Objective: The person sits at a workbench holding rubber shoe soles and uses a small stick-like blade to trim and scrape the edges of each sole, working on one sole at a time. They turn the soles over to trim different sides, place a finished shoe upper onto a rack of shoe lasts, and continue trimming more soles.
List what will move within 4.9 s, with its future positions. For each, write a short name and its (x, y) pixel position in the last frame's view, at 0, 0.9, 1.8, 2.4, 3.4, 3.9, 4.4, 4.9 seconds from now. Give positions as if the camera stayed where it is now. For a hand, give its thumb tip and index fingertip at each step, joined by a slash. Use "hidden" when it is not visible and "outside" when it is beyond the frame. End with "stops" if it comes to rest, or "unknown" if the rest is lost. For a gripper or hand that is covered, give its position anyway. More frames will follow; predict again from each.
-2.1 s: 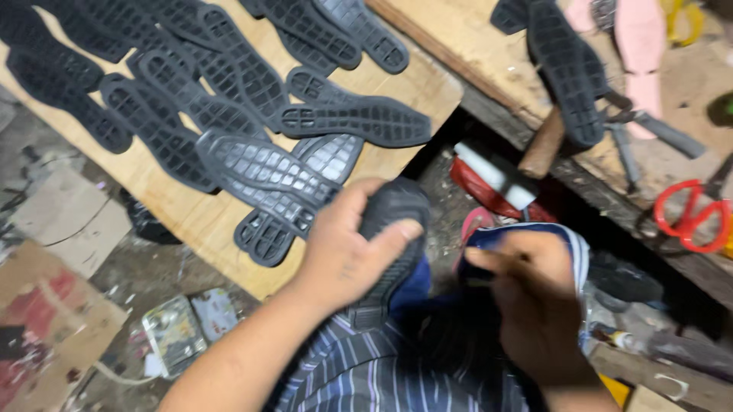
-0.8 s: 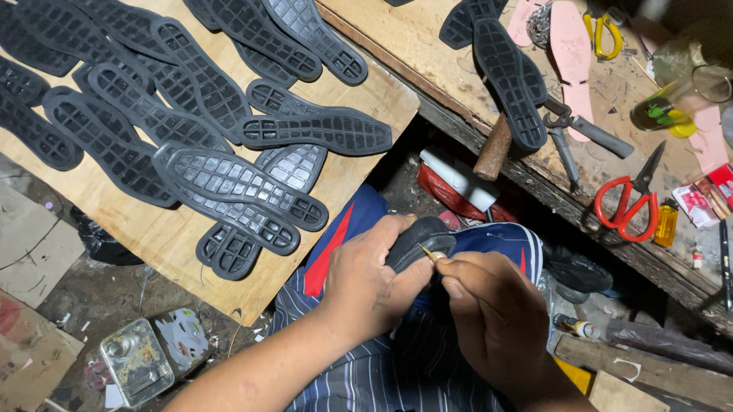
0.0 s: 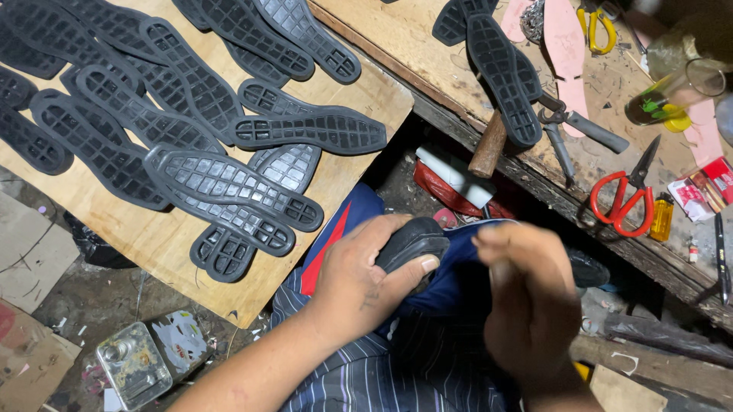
black ribbed rubber sole: (410, 252) (419, 272) (430, 285) (436, 287) (430, 304) (422, 301) (420, 302) (414, 304)
black shoe upper on a last, with pink insole: (399, 238) (421, 293) (429, 306) (430, 307) (419, 283) (417, 284) stops
thin yellow stick-like tool: hidden hidden hidden (508, 273) (498, 291) (479, 306) (426, 309) (418, 305)
left hand: (433, 268)/(416, 225) (381, 307)/(379, 274) (384, 320)/(381, 286) (395, 323)/(385, 298) (429, 322)/(404, 281) (427, 315)/(399, 291) (423, 317)/(401, 294) (416, 315)/(400, 292)
right hand: (493, 259)/(482, 248) (482, 260)/(478, 282) (495, 277)/(487, 288) (497, 276)/(488, 280) (487, 298)/(479, 286) (459, 323)/(471, 288) (444, 321)/(441, 311) (428, 316)/(424, 307)

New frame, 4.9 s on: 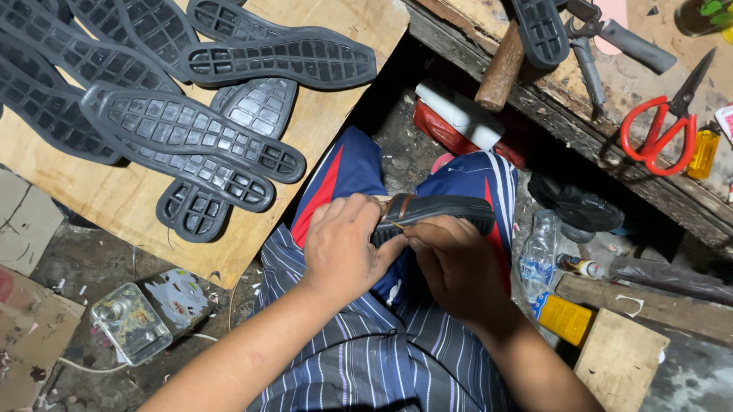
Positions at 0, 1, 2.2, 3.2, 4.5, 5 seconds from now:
black ribbed rubber sole: (399, 229) (411, 228) (417, 239) (406, 237) (418, 236) (416, 237)
black shoe upper on a last, with pink insole: (397, 207) (407, 203) (426, 213) (411, 209) (423, 212) (423, 212)
thin yellow stick-like tool: (403, 229) (449, 216) (498, 234) (500, 232) hidden hidden
left hand: (401, 242)/(381, 214) (416, 237)/(388, 212) (402, 253)/(415, 196) (406, 265)/(402, 209) (431, 249)/(413, 200) (435, 249)/(413, 203)
right hand: (416, 242)/(411, 231) (465, 230)/(461, 221) (471, 242)/(482, 213) (473, 237)/(482, 209) (475, 246)/(488, 221) (502, 259)/(499, 241)

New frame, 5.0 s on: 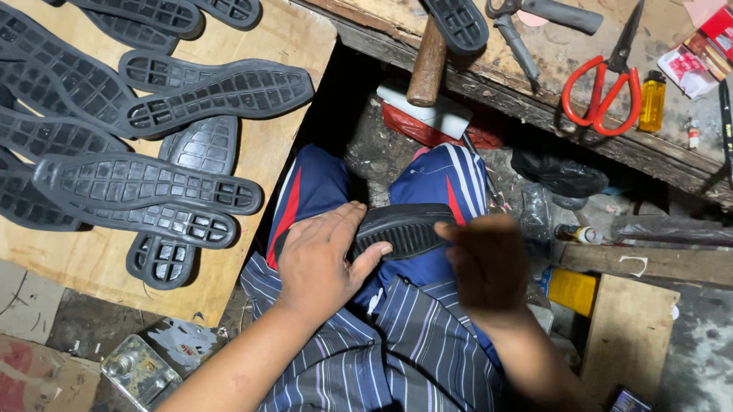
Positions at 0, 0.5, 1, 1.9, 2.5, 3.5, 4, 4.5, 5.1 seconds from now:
black ribbed rubber sole: (369, 239) (366, 242) (366, 238) (373, 233) (369, 235) (369, 235) (384, 238) (451, 271) (443, 257)
black shoe upper on a last, with pink insole: (371, 214) (370, 215) (370, 212) (377, 208) (373, 209) (347, 213) (350, 214) (366, 229) (366, 223)
thin yellow stick-like tool: hidden (386, 233) (394, 226) (441, 217) (420, 221) (457, 215) hidden hidden hidden
left hand: (389, 248)/(360, 207) (386, 249)/(360, 207) (385, 246)/(359, 206) (389, 242)/(361, 199) (386, 244)/(359, 202) (318, 286)/(275, 222) (310, 274)/(290, 216) (358, 266)/(359, 192) (342, 278)/(358, 186)
right hand: (456, 246)/(449, 229) (403, 246)/(399, 235) (416, 241)/(410, 231) (462, 239)/(458, 229) (445, 239)/(437, 233) (431, 225)/(438, 194) (449, 256)/(458, 229) (526, 260)/(519, 249) (585, 329)/(573, 305)

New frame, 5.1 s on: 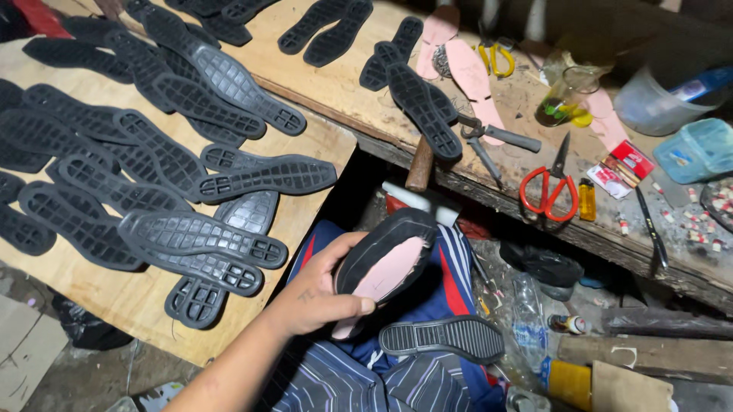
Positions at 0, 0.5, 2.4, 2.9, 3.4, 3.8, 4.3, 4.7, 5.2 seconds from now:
black ribbed rubber sole: (441, 338) (441, 338) (441, 338) (441, 338) (441, 338) (441, 338) (448, 329) (456, 306) (419, 283)
black shoe upper on a last, with pink insole: (384, 269) (312, 223) hidden hidden hidden hidden hidden hidden hidden
black shoe upper on a last, with pink insole: hidden hidden hidden hidden hidden (487, 157) (290, 238) (309, 265) (289, 259)
left hand: (365, 307)/(378, 244) (309, 217)/(311, 192) unknown
right hand: (544, 347)/(534, 330) (455, 340)/(451, 337) unknown

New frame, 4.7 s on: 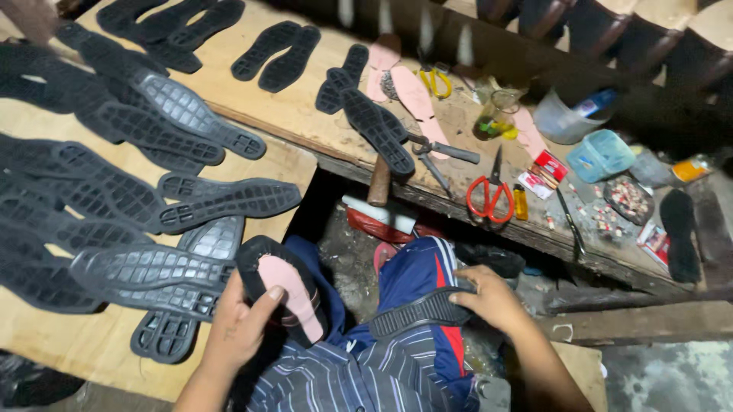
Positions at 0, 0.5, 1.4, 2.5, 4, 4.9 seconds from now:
black ribbed rubber sole: (421, 312) (387, 296) stops
thin yellow stick-like tool: hidden (362, 210) (207, 149) hidden (275, 294) hidden
black shoe upper on a last, with pink insole: (286, 292) (267, 289) hidden (286, 282) (217, 297) (215, 308)
black ribbed rubber sole: (110, 189) (110, 189) (110, 189) (118, 166) (220, 265) (289, 253)
left hand: (278, 293)/(274, 266) (269, 295)/(252, 259) (305, 272)/(297, 249) (296, 289)/(286, 258) (173, 274)/(186, 250) (194, 304)/(210, 277)
right hand: (449, 293)/(450, 273) (353, 217)/(353, 210) (201, 154)/(206, 140) (123, 162)/(124, 158) (262, 320)/(259, 262) (321, 263)/(298, 259)

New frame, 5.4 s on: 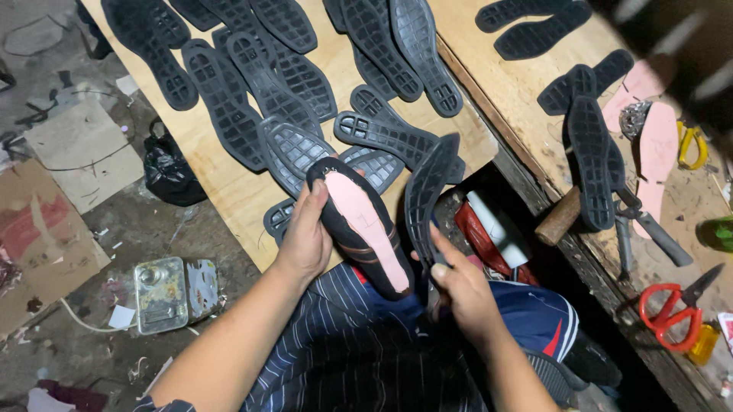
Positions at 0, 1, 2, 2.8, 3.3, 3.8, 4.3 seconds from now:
black shoe upper on a last, with pink insole: (361, 229) (357, 258) (358, 229) (365, 263) (354, 237) (354, 238) (389, 224)
black ribbed rubber sole: (426, 206) (370, 224) (425, 224) (381, 237) (368, 216) (367, 217) (410, 199)
left hand: (319, 181)/(337, 159) (327, 189)/(335, 162) (320, 169)/(332, 156) (374, 214)/(358, 173) (340, 168)/(332, 150) (339, 167)/(333, 150) (403, 134)/(399, 131)
right hand: (436, 270)/(429, 227) (407, 294)/(419, 246) (418, 303)/(419, 252) (393, 308)/(415, 242) (397, 288)/(411, 248) (396, 293)/(408, 248) (451, 269)/(410, 260)

